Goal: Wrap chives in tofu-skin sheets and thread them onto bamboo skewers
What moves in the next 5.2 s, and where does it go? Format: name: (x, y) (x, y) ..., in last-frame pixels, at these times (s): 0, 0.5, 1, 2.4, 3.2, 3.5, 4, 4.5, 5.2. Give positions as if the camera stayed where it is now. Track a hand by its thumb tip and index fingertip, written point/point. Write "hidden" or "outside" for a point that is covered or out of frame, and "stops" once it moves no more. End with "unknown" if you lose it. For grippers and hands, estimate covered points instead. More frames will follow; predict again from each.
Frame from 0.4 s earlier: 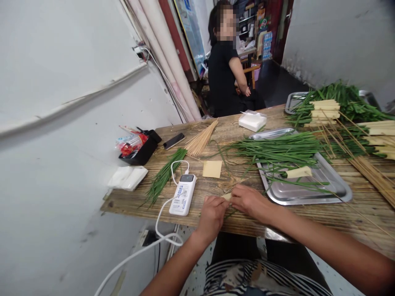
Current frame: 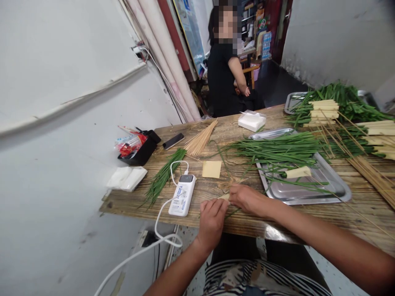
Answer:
tofu-skin chive roll: (224, 198) (225, 198) (226, 198) (225, 196) (230, 193) stops
bamboo skewer with tofu-skin chive roll: (297, 173) (297, 173) (297, 173) (297, 173) (297, 173) (297, 173) (269, 206) (237, 205) (238, 207)
left hand: (226, 210)/(230, 203) (226, 208)/(230, 201) (223, 205)/(228, 198) (225, 201)/(228, 196) (226, 200)/(230, 196) (227, 198)/(229, 195) (227, 196)/(229, 196) stops
right hand: (229, 201)/(236, 208) (229, 200)/(235, 206) (235, 204)/(231, 201) (230, 199)/(229, 199) (287, 182)/(282, 178) (326, 186)/(324, 191) (312, 241)/(297, 223) (259, 217)/(249, 210) (259, 223)/(249, 215)

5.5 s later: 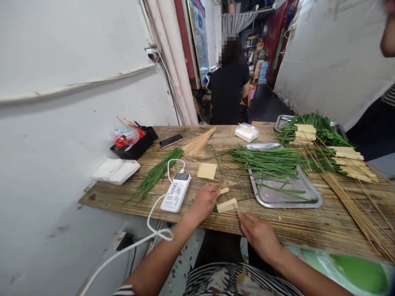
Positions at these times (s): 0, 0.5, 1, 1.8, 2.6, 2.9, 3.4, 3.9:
bamboo skewer with tofu-skin chive roll: (227, 206) (227, 205) (227, 205) (225, 202) (222, 197) (221, 196) (224, 198) (230, 199)
left hand: (220, 193)/(221, 197) (220, 193)/(221, 197) (220, 192)/(221, 197) (221, 192)/(222, 198) (220, 192)/(223, 196) (219, 201)/(221, 191) (219, 204)/(222, 194) (222, 206)/(229, 195)
right hand: (243, 220)/(236, 213) (242, 219)/(235, 213) (242, 220)/(234, 213) (239, 216)/(233, 212) (234, 206)/(230, 204) (234, 206)/(229, 205) (236, 209)/(232, 210) (241, 215)/(237, 213)

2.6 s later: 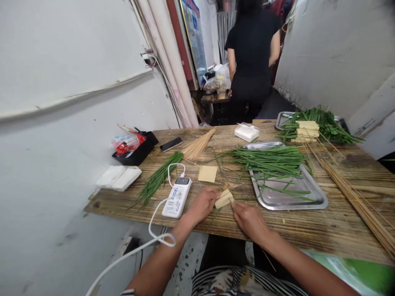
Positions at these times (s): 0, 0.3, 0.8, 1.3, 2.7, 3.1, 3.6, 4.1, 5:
tofu-skin chive roll: (223, 195) (221, 194) (223, 197) (227, 197) (290, 185) stops
bamboo skewer with tofu-skin chive roll: (224, 201) (223, 199) (226, 202) (232, 203) (291, 192) stops
left hand: (221, 196)/(225, 200) (221, 205)/(222, 194) (221, 208)/(223, 198) (224, 210)/(230, 199) (205, 203)/(214, 196) unknown
right hand: (237, 210)/(232, 207) (236, 210)/(232, 209) (239, 213)/(234, 214) (244, 219)/(240, 217) (211, 180)/(214, 183) (213, 181)/(216, 183) (214, 179)/(216, 181) (215, 169)/(213, 171) (210, 179)/(213, 182)

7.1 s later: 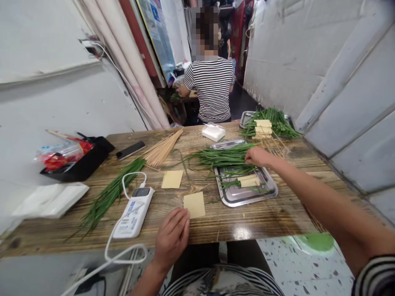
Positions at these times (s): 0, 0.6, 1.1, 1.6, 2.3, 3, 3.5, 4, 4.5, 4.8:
small bunch of chives: hidden hidden hidden (238, 163) (219, 201) (222, 202) (223, 206) (224, 206) (225, 206) (223, 211)
left hand: (186, 222)/(192, 215) (194, 221)/(201, 216) (199, 219)/(207, 212) (218, 204)/(227, 194) (245, 175)/(243, 178) (245, 180)/(238, 186) (243, 182)/(237, 189) (243, 182)/(241, 189) (245, 183)/(242, 191) (246, 185)/(244, 191)
right hand: (247, 162)/(248, 163) (248, 166)/(246, 165) (251, 160)/(250, 160) (257, 159)/(255, 161) (250, 171)/(235, 165) (249, 176)/(233, 159) (243, 176)/(238, 170) (242, 177)/(242, 181) (241, 178)/(242, 182) (248, 169)/(249, 175)

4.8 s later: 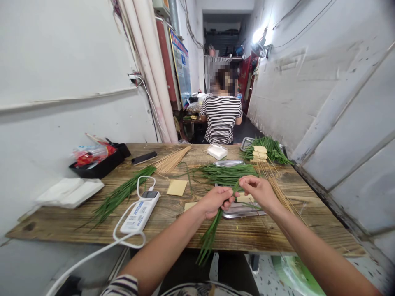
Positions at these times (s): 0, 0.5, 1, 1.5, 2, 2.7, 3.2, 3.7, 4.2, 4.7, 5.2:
small bunch of chives: (220, 212) (206, 232) (222, 219) (223, 211) (226, 202) (222, 198) (217, 203) (221, 209) (201, 230) (200, 231) (205, 221)
left hand: (239, 191)/(238, 198) (236, 219)/(227, 224) (218, 222)/(224, 225) (222, 214)/(222, 222) (220, 199)/(221, 207) (219, 194)/(218, 204) (219, 189)/(220, 200) (225, 199)/(220, 212) (225, 205)/(223, 214) (223, 211)/(222, 217) (217, 212)/(221, 221)
right hand: (242, 180)/(243, 186) (230, 215)/(231, 221) (226, 219)/(229, 228) (226, 215)/(226, 218) (225, 204)/(233, 209) (224, 198)/(233, 205) (215, 196)/(223, 209) (217, 204)/(225, 217) (221, 208)/(218, 210) (219, 210)/(216, 209) (224, 206)/(224, 211)

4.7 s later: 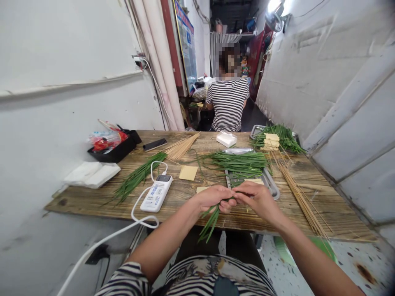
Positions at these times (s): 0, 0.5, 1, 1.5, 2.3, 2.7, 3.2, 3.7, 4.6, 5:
small bunch of chives: (215, 211) (220, 203) (225, 192) (228, 190) (205, 218) (205, 196) stops
left hand: (238, 195)/(236, 200) (233, 195)/(235, 204) (228, 186)/(232, 197) (232, 178)/(233, 188) (207, 221)/(206, 230) (205, 197)/(207, 195) (204, 197)/(207, 198) (204, 198)/(208, 199) (204, 204)/(208, 198) (204, 197)/(205, 199)
right hand: (234, 194)/(230, 192) (239, 190)/(238, 195) (243, 183)/(238, 186) (232, 207)/(226, 198) (207, 221)/(207, 229) (208, 196)/(206, 199) (209, 197)/(207, 201) (216, 204)/(214, 204) (210, 198)/(208, 202) (211, 196)/(212, 200)

